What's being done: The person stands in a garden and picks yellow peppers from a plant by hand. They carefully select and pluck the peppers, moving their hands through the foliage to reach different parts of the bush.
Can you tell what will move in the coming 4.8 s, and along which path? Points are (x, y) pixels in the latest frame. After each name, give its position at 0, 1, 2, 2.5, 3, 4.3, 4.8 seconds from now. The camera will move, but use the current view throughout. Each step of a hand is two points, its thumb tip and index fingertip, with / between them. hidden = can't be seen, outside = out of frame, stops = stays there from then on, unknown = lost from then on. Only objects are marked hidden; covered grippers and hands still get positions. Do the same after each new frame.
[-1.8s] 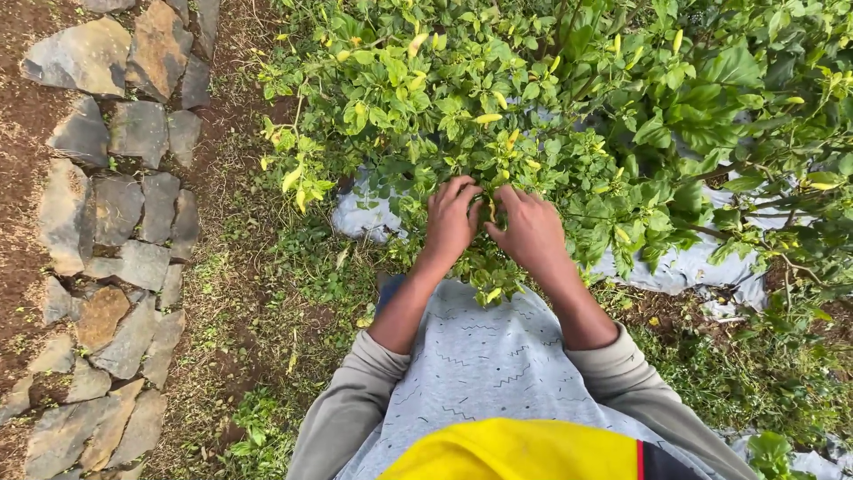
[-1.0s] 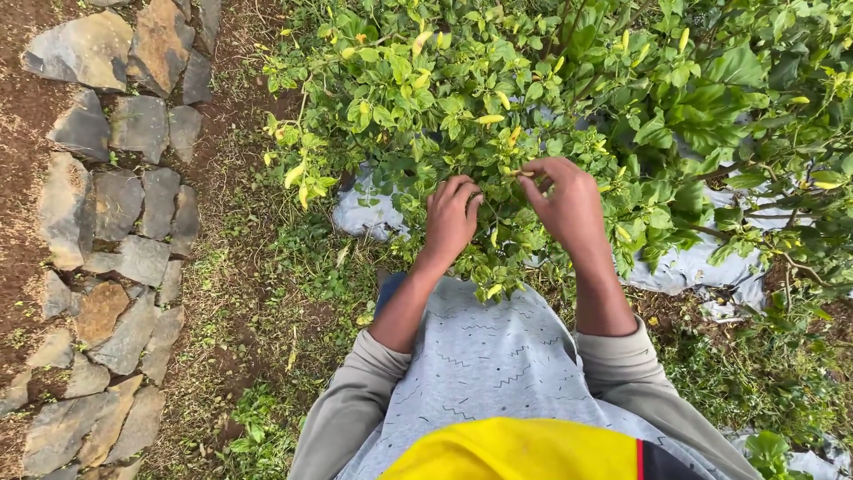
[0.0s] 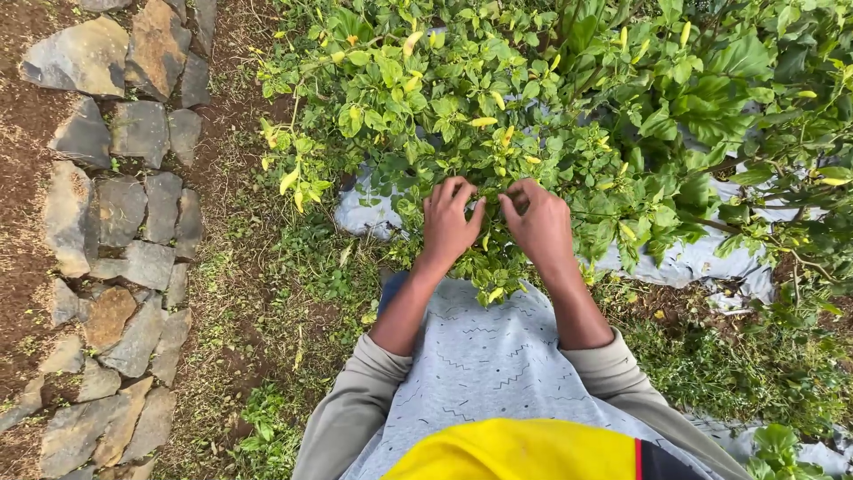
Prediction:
orange-yellow chili pepper: (507, 136) (507, 136) (507, 136) (507, 136) (507, 136) (539, 185) hidden
right hand: (503, 201)/(507, 197) (522, 173)/(529, 167) (480, 215)/(477, 191) (481, 216)/(477, 189) (509, 158)/(516, 135) (534, 189)/(531, 176) (531, 179)/(544, 206)

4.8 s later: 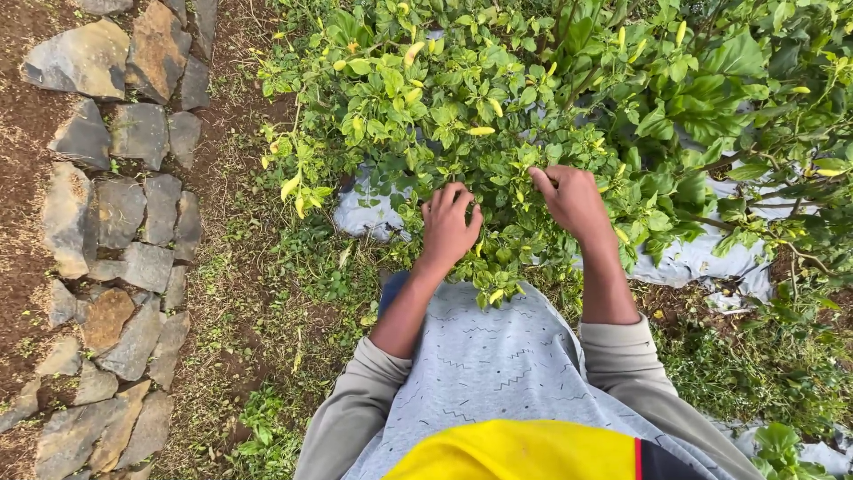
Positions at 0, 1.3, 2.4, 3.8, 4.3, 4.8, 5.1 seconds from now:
right hand: (530, 174)/(543, 201) (551, 176)/(548, 189) (569, 162)/(571, 147) (522, 165)/(524, 178) (555, 151)/(564, 140) (493, 148)/(487, 137) (481, 147)/(480, 138)

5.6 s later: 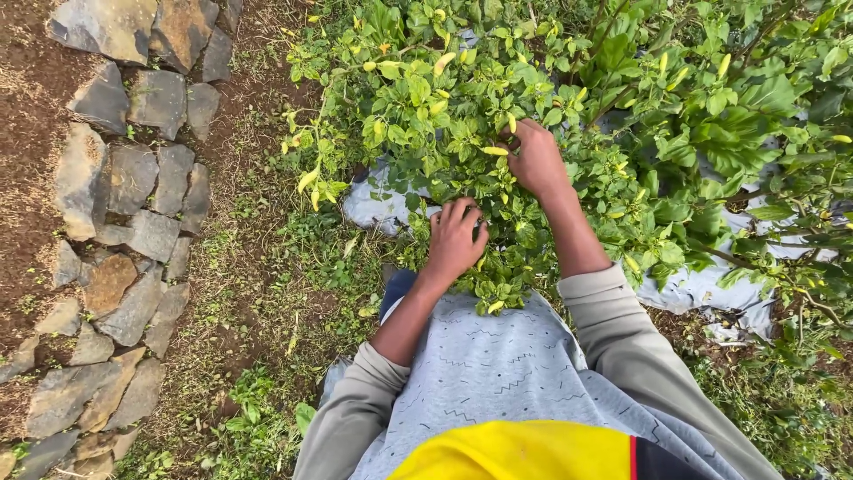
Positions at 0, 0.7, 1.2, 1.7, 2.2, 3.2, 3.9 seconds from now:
right hand: (502, 148)/(505, 140) (523, 148)/(518, 149) (516, 151)/(521, 150) (519, 155)/(522, 170) (534, 139)/(533, 151) (509, 155)/(509, 152) (569, 133)/(565, 124)

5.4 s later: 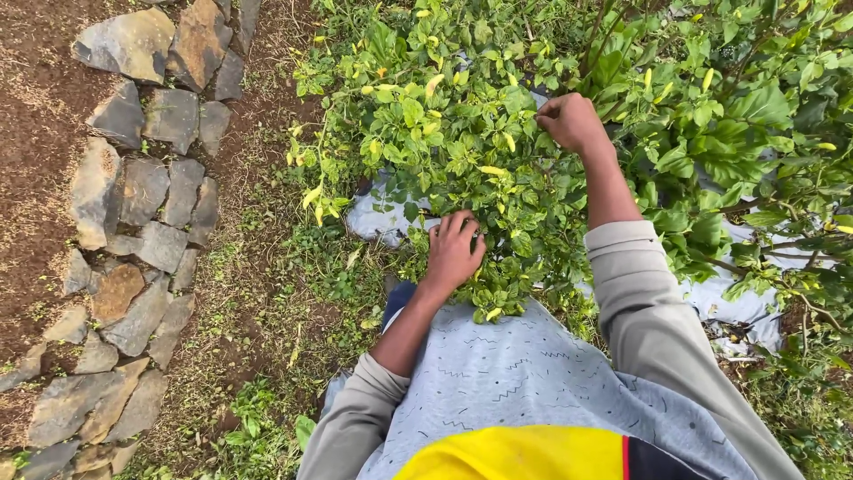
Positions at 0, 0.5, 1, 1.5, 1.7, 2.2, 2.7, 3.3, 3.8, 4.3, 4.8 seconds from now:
left hand: (479, 236)/(478, 230) (478, 235)/(477, 229) (476, 235)/(476, 230) (474, 238)/(472, 231) (471, 235)/(471, 232) (473, 236)/(472, 231) (484, 232)/(487, 217) (471, 237)/(472, 228) (499, 247)/(523, 219) (514, 213)/(544, 200) (531, 200)/(553, 184)
right hand: (538, 124)/(534, 121) (558, 96)/(553, 86) (573, 162)/(565, 152) (560, 172)/(559, 163) (579, 164)/(581, 153) (619, 166)/(622, 156) (563, 201)/(558, 192) (534, 207)/(546, 188) (585, 226)/(584, 212) (520, 272)/(518, 260) (506, 256)/(529, 233)

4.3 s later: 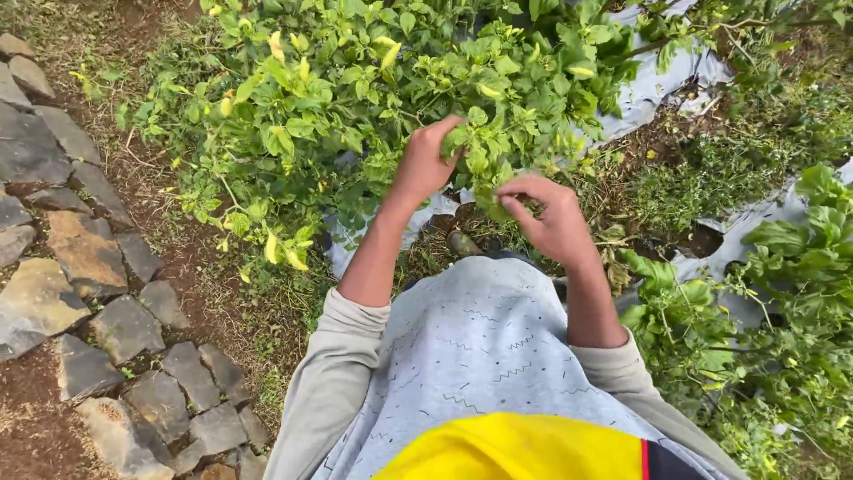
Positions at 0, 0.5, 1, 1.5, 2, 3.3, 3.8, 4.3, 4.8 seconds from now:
left hand: (459, 157)/(472, 126) (462, 135)/(468, 107) (448, 177)/(433, 160) (435, 160)/(438, 140) (403, 152)/(406, 117) (454, 179)/(443, 169) (446, 138)/(437, 123) (443, 141)/(431, 122) (429, 140)/(417, 121)
right hand: (507, 199)/(497, 192) (484, 196)/(485, 162) (473, 147)/(479, 130) (474, 130)/(486, 116) (466, 130)/(482, 119) (483, 142)/(481, 130) (464, 152)/(475, 136) (460, 155)/(472, 132) (512, 141)/(524, 125)

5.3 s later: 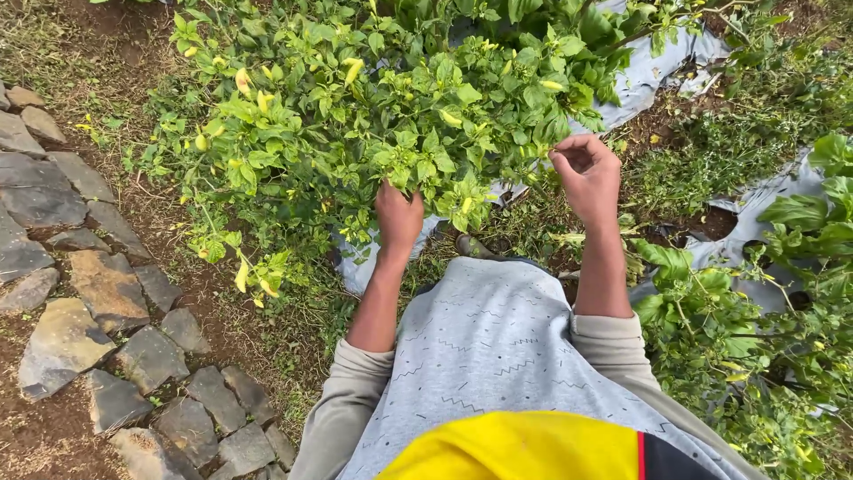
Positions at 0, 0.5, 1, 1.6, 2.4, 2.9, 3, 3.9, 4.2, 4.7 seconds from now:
left hand: (410, 193)/(397, 177) (416, 216)/(403, 205) (439, 231)/(412, 216) (445, 240)/(421, 210) (412, 267)/(412, 253) (297, 295)/(306, 283) (276, 287)/(290, 271) (275, 269)/(279, 251) (275, 259)/(284, 244) (283, 255)/(286, 244)
right hand: (553, 154)/(560, 148) (540, 157)/(540, 148) (505, 113)/(497, 107) (517, 123)/(510, 110) (505, 123)/(509, 115) (400, 308)/(388, 301) (397, 317)/(386, 310) (388, 333)/(375, 318) (388, 335)/(376, 319) (388, 340)/(376, 322)

